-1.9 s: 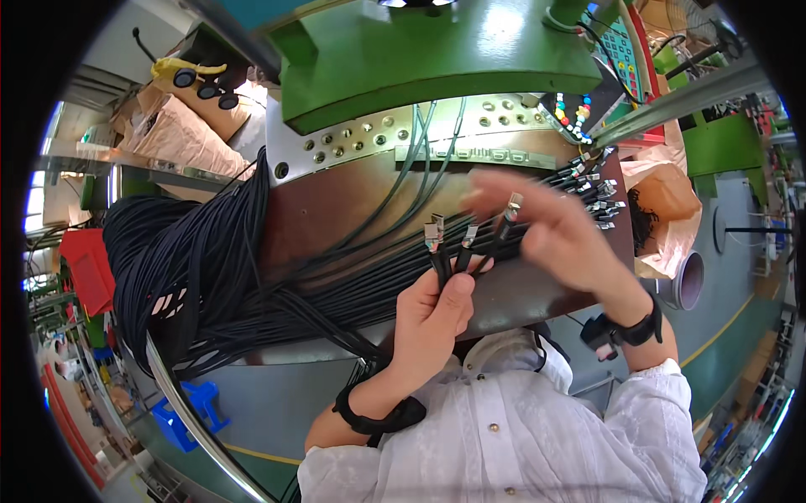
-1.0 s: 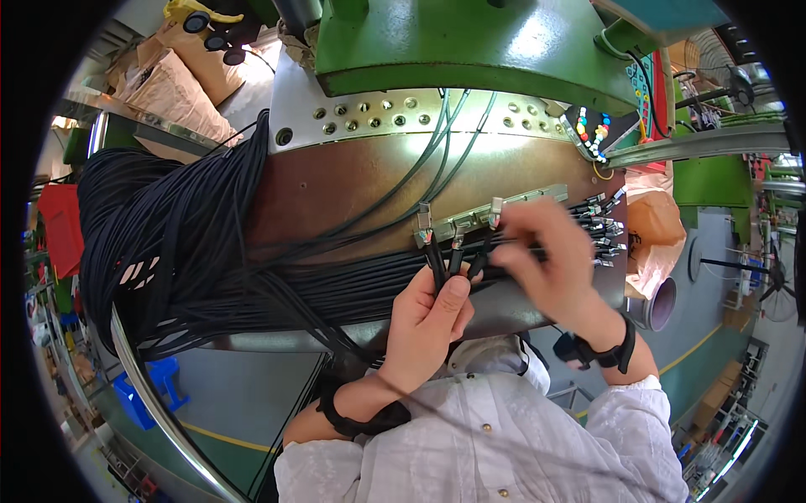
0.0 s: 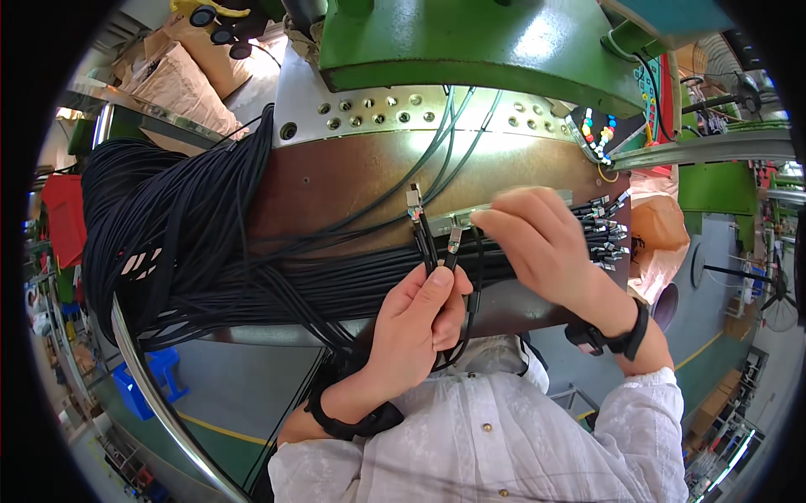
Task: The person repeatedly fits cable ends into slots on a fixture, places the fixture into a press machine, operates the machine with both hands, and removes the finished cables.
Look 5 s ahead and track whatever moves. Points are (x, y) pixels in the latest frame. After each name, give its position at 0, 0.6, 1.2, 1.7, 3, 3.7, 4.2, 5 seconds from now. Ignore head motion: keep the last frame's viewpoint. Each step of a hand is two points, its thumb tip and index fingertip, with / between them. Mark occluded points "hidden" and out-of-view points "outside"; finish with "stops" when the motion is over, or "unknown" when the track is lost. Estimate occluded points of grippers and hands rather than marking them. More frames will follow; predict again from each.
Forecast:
slotted metal fixture bar: (485, 214) (496, 213) (488, 214) (490, 213) (497, 209) (504, 214) (504, 214) (449, 62)
slotted metal fixture bar: hidden hidden hidden hidden hidden hidden (436, 81) (471, 135)
bunch of four black cables: (443, 267) (477, 288) (462, 282) (499, 260) (508, 276) (506, 282) (506, 282) (481, 181)
bunch of four black cables: (447, 151) (447, 151) (447, 151) (447, 151) (447, 151) (470, 104) (450, 176) hidden
black plastic molding runner: hidden hidden hidden hidden hidden hidden (447, 97) (478, 141)
left hand: (443, 267)/(467, 285) (480, 304)/(487, 332) (423, 261)/(457, 237) (498, 284)/(508, 282) (442, 227)/(447, 217) (480, 46)/(509, 81) (454, 162)/(444, 221) (497, 174)/(522, 210)
right hand: (492, 240)/(485, 225) (528, 257)/(515, 239) (499, 219)/(498, 212) (538, 213)/(535, 204) (546, 218)/(545, 210) (533, 41)/(537, 39) (489, 94)/(481, 94) (488, 87)/(480, 67)

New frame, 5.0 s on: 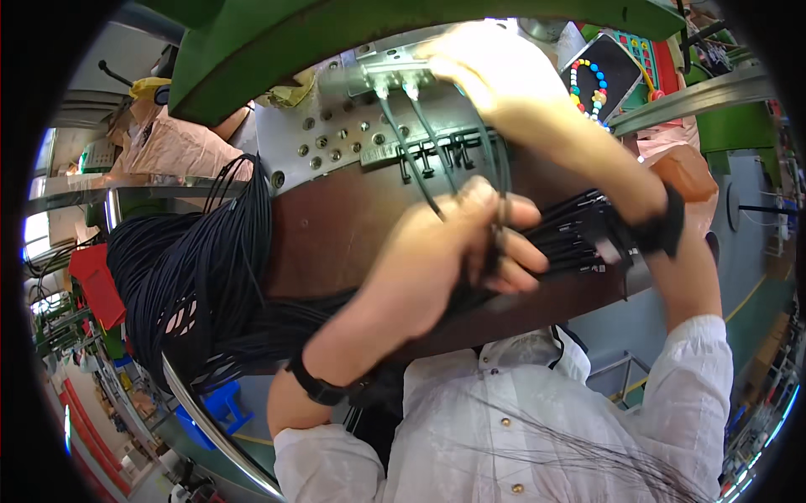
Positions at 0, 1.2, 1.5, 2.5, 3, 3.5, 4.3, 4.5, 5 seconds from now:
slotted metal fixture bar: (428, 145) (428, 145) (428, 145) (428, 145) (490, 142) (509, 148) stops
bunch of four black cables: (469, 189) (421, 144) (413, 160) stops
bunch of four black cables: hidden hidden hidden hidden hidden hidden (618, 224) (632, 224) (547, 246)
black plastic molding runner: (441, 156) (441, 156) (441, 156) (441, 156) (498, 157) (690, 187) hidden hidden hidden
left hand: (477, 183)/(517, 210) (368, 78)/(385, 38) (396, 409)/(407, 375) (416, 383)/(413, 349) (409, 333)/(359, 257) (310, 283)/(310, 265) (597, 234)/(576, 223) (627, 233)/(606, 230) (543, 264)/(553, 271)
right hand: (454, 85)/(441, 66) (489, 61)/(503, 55) (693, 240)/(700, 219) (604, 318)/(607, 309) (517, 164)/(504, 123) (676, 205)/(690, 184) (565, 287)/(557, 273) (578, 283)/(568, 268) (574, 217)/(524, 216)

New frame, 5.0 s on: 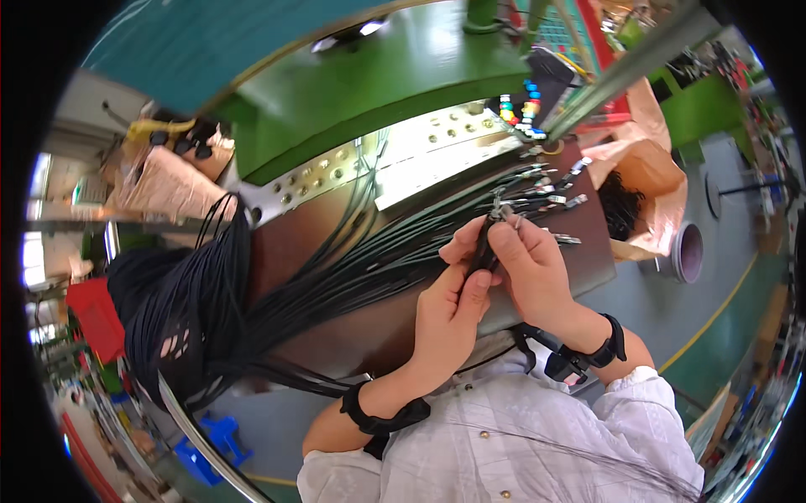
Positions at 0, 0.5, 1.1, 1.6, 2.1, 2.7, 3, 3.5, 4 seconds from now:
slotted metal fixture bar: (447, 172) (441, 181) (419, 220) (422, 209) (424, 207) (429, 226) (434, 225) (416, 233) (425, 228)
bunch of four black cables: (482, 251) (409, 264) (413, 268) (410, 271) (411, 274) (394, 295) (403, 294) (420, 291) (412, 284)
left hand: (482, 268)/(495, 274) (409, 273)/(441, 277) (418, 278)/(443, 282) (412, 283)/(434, 292) (416, 287)/(437, 294) (383, 296)/(415, 308) (390, 296)/(427, 311) (416, 288)/(452, 307) (410, 294)/(458, 322)
right hand: (498, 220)/(458, 227) (461, 186)/(453, 162) (443, 229)/(441, 219) (441, 221)/(431, 204) (434, 223)/(424, 203) (426, 242)/(420, 233) (428, 241)/(421, 234) (433, 239)/(418, 239) (454, 230)/(435, 225)

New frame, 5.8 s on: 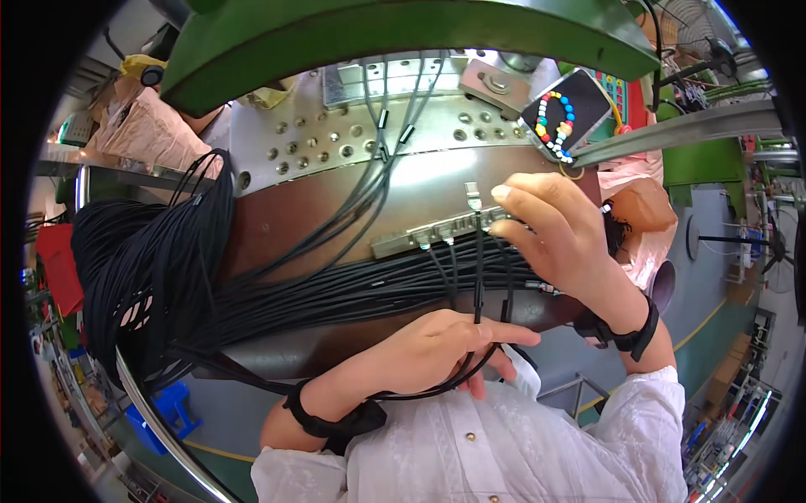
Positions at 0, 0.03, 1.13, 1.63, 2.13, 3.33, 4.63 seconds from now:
slotted metal fixture bar: hidden hidden hidden hidden (403, 76) (433, 148) (433, 148)
bunch of four black cables: (384, 161) (384, 161) (384, 161) (408, 133) (401, 158) hidden hidden
bunch of four black cables: (479, 302) (485, 299) (481, 273) (464, 299) (464, 299) (378, 168) (401, 166)
black plastic molding runner: hidden hidden hidden hidden (421, 86) (437, 156) (437, 156)
left hand: (493, 322)/(532, 331) (499, 321)/(536, 331) (498, 318)/(511, 289) (420, 84)/(440, 105) (399, 142)/(427, 174) (385, 42)/(415, 63) (373, 72)/(358, 45)
right hand: (501, 221)/(496, 210) (502, 220)/(497, 209) (507, 231)/(508, 219) (511, 141)/(505, 125) (444, 89)/(458, 94) (458, 56)/(465, 51) (464, 70)/(472, 58)

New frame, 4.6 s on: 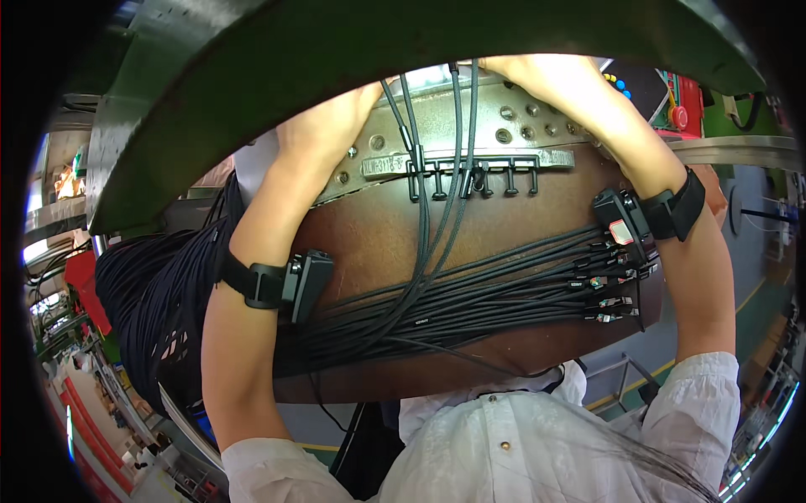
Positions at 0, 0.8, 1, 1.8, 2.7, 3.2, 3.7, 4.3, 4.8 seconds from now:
slotted metal fixture bar: (469, 162) (469, 162) (469, 162) (469, 162) (460, 156) (528, 200) stops
bunch of four black cables: (438, 176) (421, 238) stops
bunch of four black cables: hidden hidden hidden hidden hidden hidden (625, 262) (517, 308) (482, 310)
left hand: (388, 71)/(363, 41) (370, 159)/(335, 94) (406, 445)/(416, 415) (377, 357)/(370, 347) (432, 351)/(402, 275) (357, 323)/(350, 307) (597, 294)/(580, 305) (520, 329)/(530, 325) (485, 327)/(509, 321)
right hand: (497, 55)/(504, 39) (528, 79)/(522, 41) (718, 269)/(728, 243) (597, 298)/(600, 290) (491, 189)/(495, 144) (623, 242)/(637, 199) (581, 321)/(586, 300) (545, 273)/(519, 284) (493, 302)/(466, 291)

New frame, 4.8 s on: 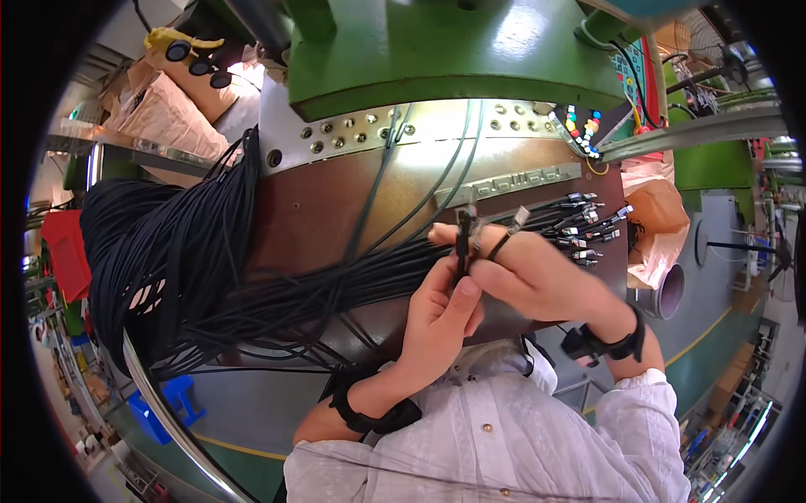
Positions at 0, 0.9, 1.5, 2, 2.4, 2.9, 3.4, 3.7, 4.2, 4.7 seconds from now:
slotted metal fixture bar: (508, 184) (497, 212) (489, 219) (488, 215) (490, 213) (511, 217) (497, 216) (503, 217) (512, 207) (508, 213)
bunch of four black cables: (466, 262) (439, 270) (476, 284) (475, 265) (492, 272) (525, 263) (521, 280) (521, 280) (519, 279) (513, 284)
left hand: (470, 270)/(490, 271) (437, 276)/(469, 286) (478, 281)/(510, 301) (446, 247)/(480, 249) (465, 286)/(489, 306) (535, 269)/(552, 306) (514, 324)/(498, 342) (459, 246)/(460, 239) (472, 232)/(474, 220) (404, 99)/(391, 77)
right hand: (476, 254)/(449, 251) (481, 244)/(471, 234) (494, 236)/(493, 230) (514, 214)/(508, 211) (538, 213)/(536, 208) (536, 241)/(540, 226) (553, 231)/(558, 220) (537, 205)/(541, 198) (550, 221)/(549, 212) (536, 46)/(528, 53)

